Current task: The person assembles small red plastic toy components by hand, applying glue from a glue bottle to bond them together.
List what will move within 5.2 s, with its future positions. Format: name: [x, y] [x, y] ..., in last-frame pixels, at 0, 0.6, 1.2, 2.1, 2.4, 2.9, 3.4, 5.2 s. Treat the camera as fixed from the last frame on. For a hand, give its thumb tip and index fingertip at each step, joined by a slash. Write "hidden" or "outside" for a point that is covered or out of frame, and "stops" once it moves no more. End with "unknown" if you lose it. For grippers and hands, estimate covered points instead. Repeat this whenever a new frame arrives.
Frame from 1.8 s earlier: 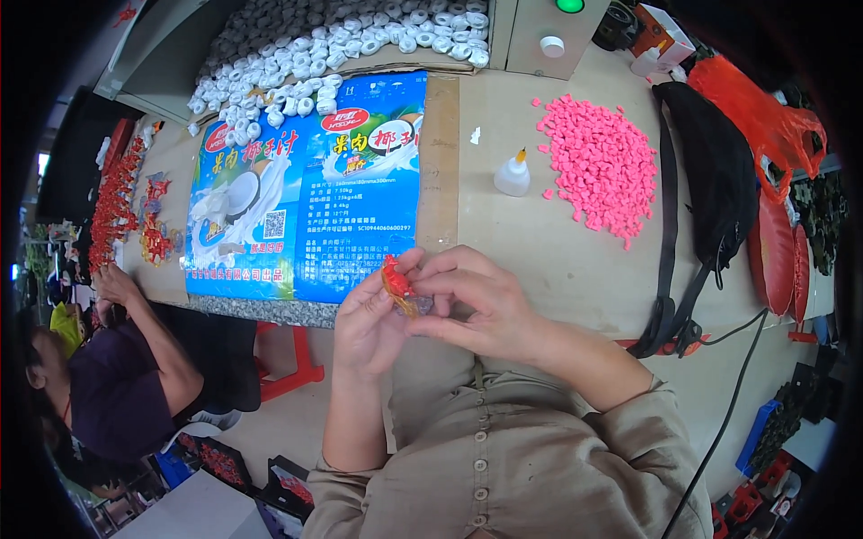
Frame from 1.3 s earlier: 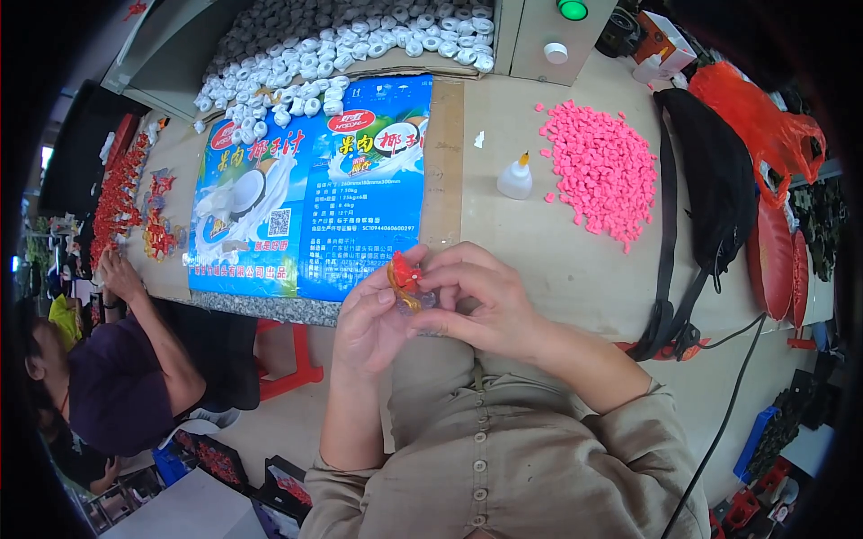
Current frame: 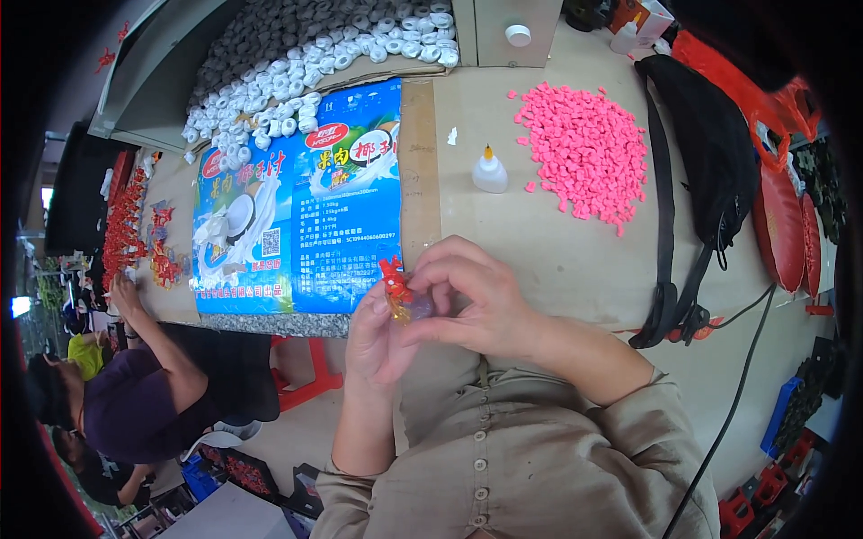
red and gold plastic toy figure: [401, 294] [403, 295] [402, 292] [429, 262] [427, 260] [431, 259] [427, 265] [401, 272]
left hand: [379, 301]/[410, 270] [383, 306]/[417, 277] [397, 309]/[399, 283] [411, 267]/[419, 270] [411, 266]/[418, 272] [425, 280]/[425, 276] [430, 288]/[419, 280] [415, 300]/[408, 280]
right hand: [411, 338]/[421, 289] [417, 339]/[421, 291] [424, 300]/[417, 285] [436, 269]/[433, 251] [435, 267]/[432, 250] [439, 269]/[433, 251] [440, 282]/[432, 258] [427, 285]/[410, 267]

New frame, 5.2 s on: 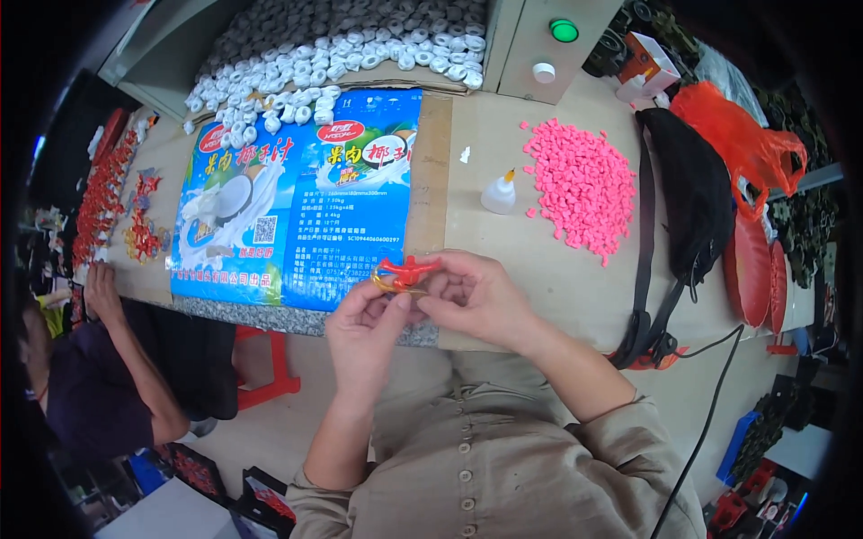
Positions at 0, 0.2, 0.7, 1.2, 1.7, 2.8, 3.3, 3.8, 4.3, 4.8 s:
red and gold plastic toy figure: [403, 276] [410, 286] [408, 310] [407, 321] [403, 319] [407, 319] [410, 326] [404, 281] [358, 266] [174, 254]
left hand: [412, 306]/[408, 285] [413, 314]/[405, 292] [410, 329]/[399, 307] [413, 341]/[395, 324] [411, 339]/[392, 322] [416, 339]/[397, 324] [417, 343]/[398, 328] [386, 288]/[395, 279] [362, 280]/[357, 260] [185, 249]/[179, 252]
right hand: [429, 292]/[413, 272] [427, 310]/[418, 287] [426, 327]/[420, 301] [419, 340]/[424, 313] [420, 339]/[422, 312] [422, 340]/[422, 313] [422, 341]/[424, 315] [425, 284]/[415, 286] [433, 279]/[425, 277] [441, 281]/[434, 281]

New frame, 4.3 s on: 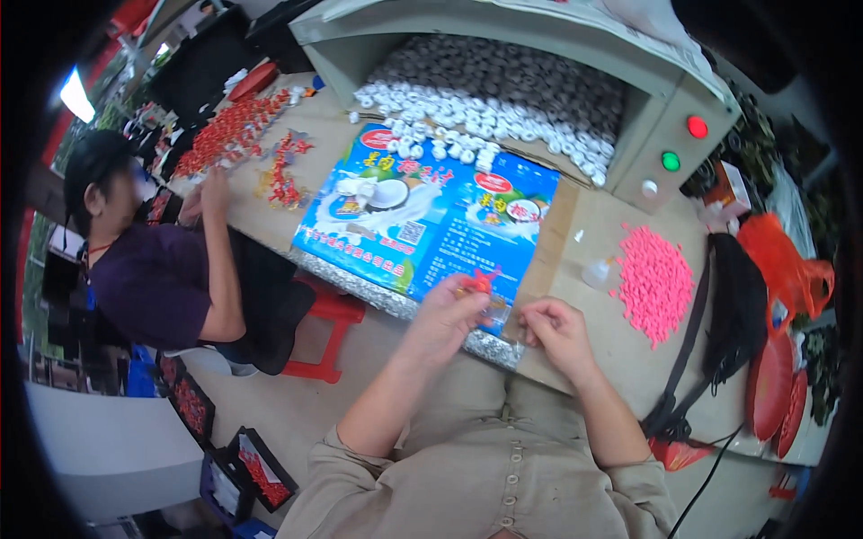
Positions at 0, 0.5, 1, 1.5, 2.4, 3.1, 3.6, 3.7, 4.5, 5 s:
red and gold plastic toy figure: [481, 287] [300, 215] [300, 202] hidden hidden hidden hidden hidden hidden hidden
red and gold plastic toy figure: hidden hidden hidden hidden [483, 273] [517, 287] [530, 283] [531, 284] [528, 301] [530, 301]
white glue bottle with yellow nozzle: [597, 272] [597, 272] [597, 272] [597, 272] [597, 272] [602, 265] [618, 296] [622, 295] [602, 311] [600, 313]
left hand: [483, 297]/[482, 282] [314, 215]/[305, 215] [277, 171]/[270, 175] [299, 142]/[296, 138] [480, 268]/[494, 264] [519, 306]/[528, 284] [521, 298]/[535, 284] [520, 297]/[536, 287] [531, 321]/[538, 298] [533, 319]/[540, 301]
right hand: [529, 317]/[522, 314] [532, 321]/[527, 320] [537, 329]/[531, 329] [540, 338]/[534, 335] [562, 318]/[558, 315] [590, 271]/[606, 253] [623, 301]/[620, 278] [627, 298]/[623, 281] [603, 320]/[606, 304] unknown

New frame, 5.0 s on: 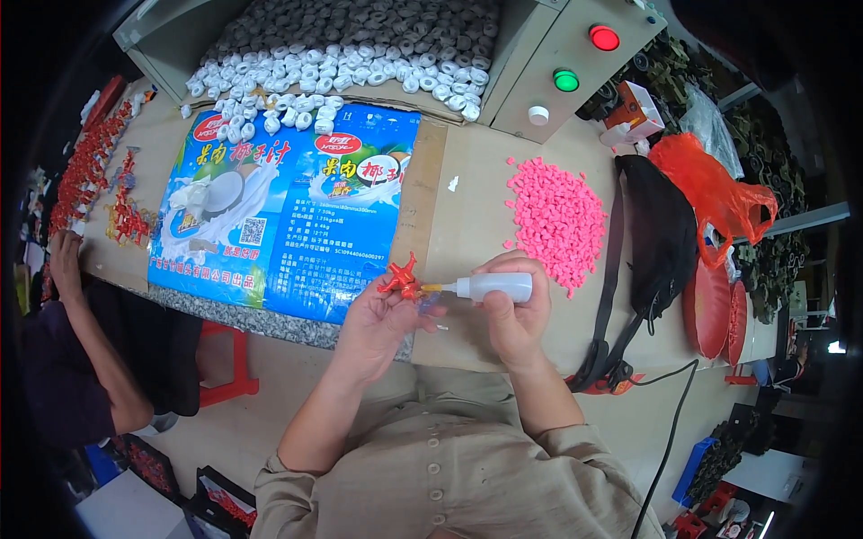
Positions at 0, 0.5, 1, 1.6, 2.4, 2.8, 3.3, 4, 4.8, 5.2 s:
red and gold plastic toy figure: [405, 282] [405, 280] [406, 282] [407, 282] [410, 284] [412, 284] [453, 285] [518, 300] [474, 394] [325, 405]
white glue bottle with yellow nozzle: [494, 286] [491, 288] [492, 287] [491, 287] [497, 285] [501, 260] [494, 262] [559, 317] [511, 397] [349, 405]
orange lighter: hidden hidden hidden hidden hidden hidden hidden hidden [660, 273] [463, 413]
left hand: [412, 305]/[418, 277] [411, 308]/[419, 268] [412, 306]/[420, 271] [415, 308]/[421, 272] [414, 305]/[424, 274] [418, 303]/[424, 273] [471, 316]/[470, 279] [517, 334]/[522, 300] [474, 427]/[484, 395] [332, 431]/[338, 393]

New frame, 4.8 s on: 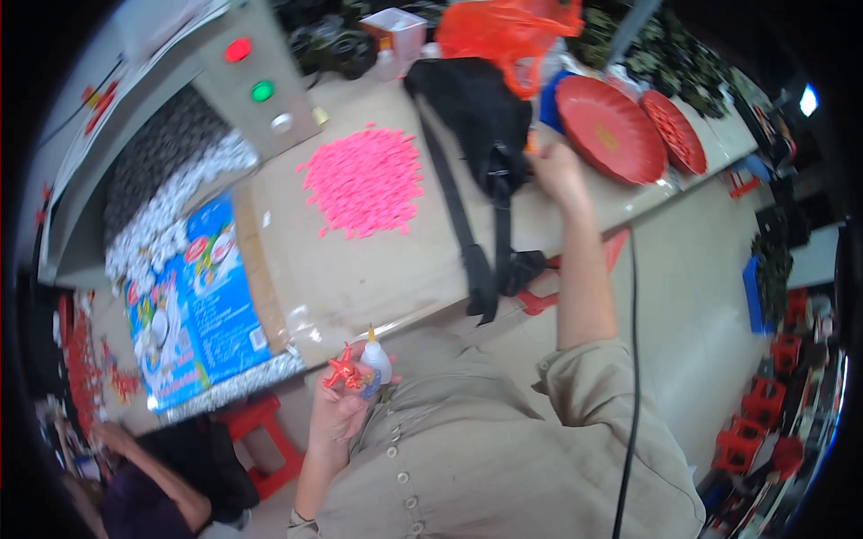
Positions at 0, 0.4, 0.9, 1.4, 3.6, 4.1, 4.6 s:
red and gold plastic toy figure: [348, 373] [287, 435] [303, 462] [311, 448] [316, 444] [312, 448] [297, 505]
white glue bottle with yellow nozzle: [376, 361] [301, 424] [308, 453] [311, 440] [317, 436] [313, 440] [294, 490]
orange lighter: [531, 143] [341, 399] [290, 410] [296, 402] [296, 403] [294, 398] [305, 411]
left hand: [358, 401]/[367, 369] [299, 452]/[296, 422] [310, 466]/[310, 453] [318, 451]/[316, 438] [324, 447]/[324, 436] [320, 452]/[319, 439] [312, 524]/[303, 497]
right hand: [530, 158]/[543, 168] [370, 401]/[345, 385] [283, 408]/[308, 399] [295, 405]/[301, 391] [296, 403]/[300, 391] [290, 395]/[303, 384] [316, 412]/[316, 400]

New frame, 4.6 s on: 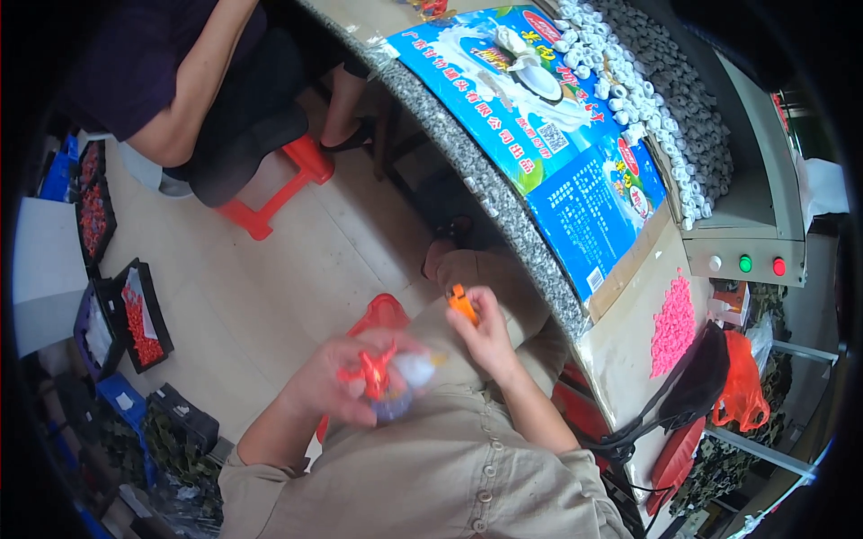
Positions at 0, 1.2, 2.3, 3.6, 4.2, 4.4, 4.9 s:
red and gold plastic toy figure: [375, 377] [598, 394] [635, 279] [596, 266] stops
white glue bottle with yellow nozzle: [411, 371] [613, 405] [635, 294] [642, 314] stops
orange lighter: [462, 306] [662, 398] stops
left hand: [370, 424]/[402, 385] [583, 442]/[607, 374] [625, 287]/[636, 290] [597, 280]/[595, 268] stops
right hand: [454, 314]/[464, 307] [644, 403]/[657, 393] [618, 309]/[633, 278] [649, 315]/[646, 303] [636, 315]/[645, 309] stops

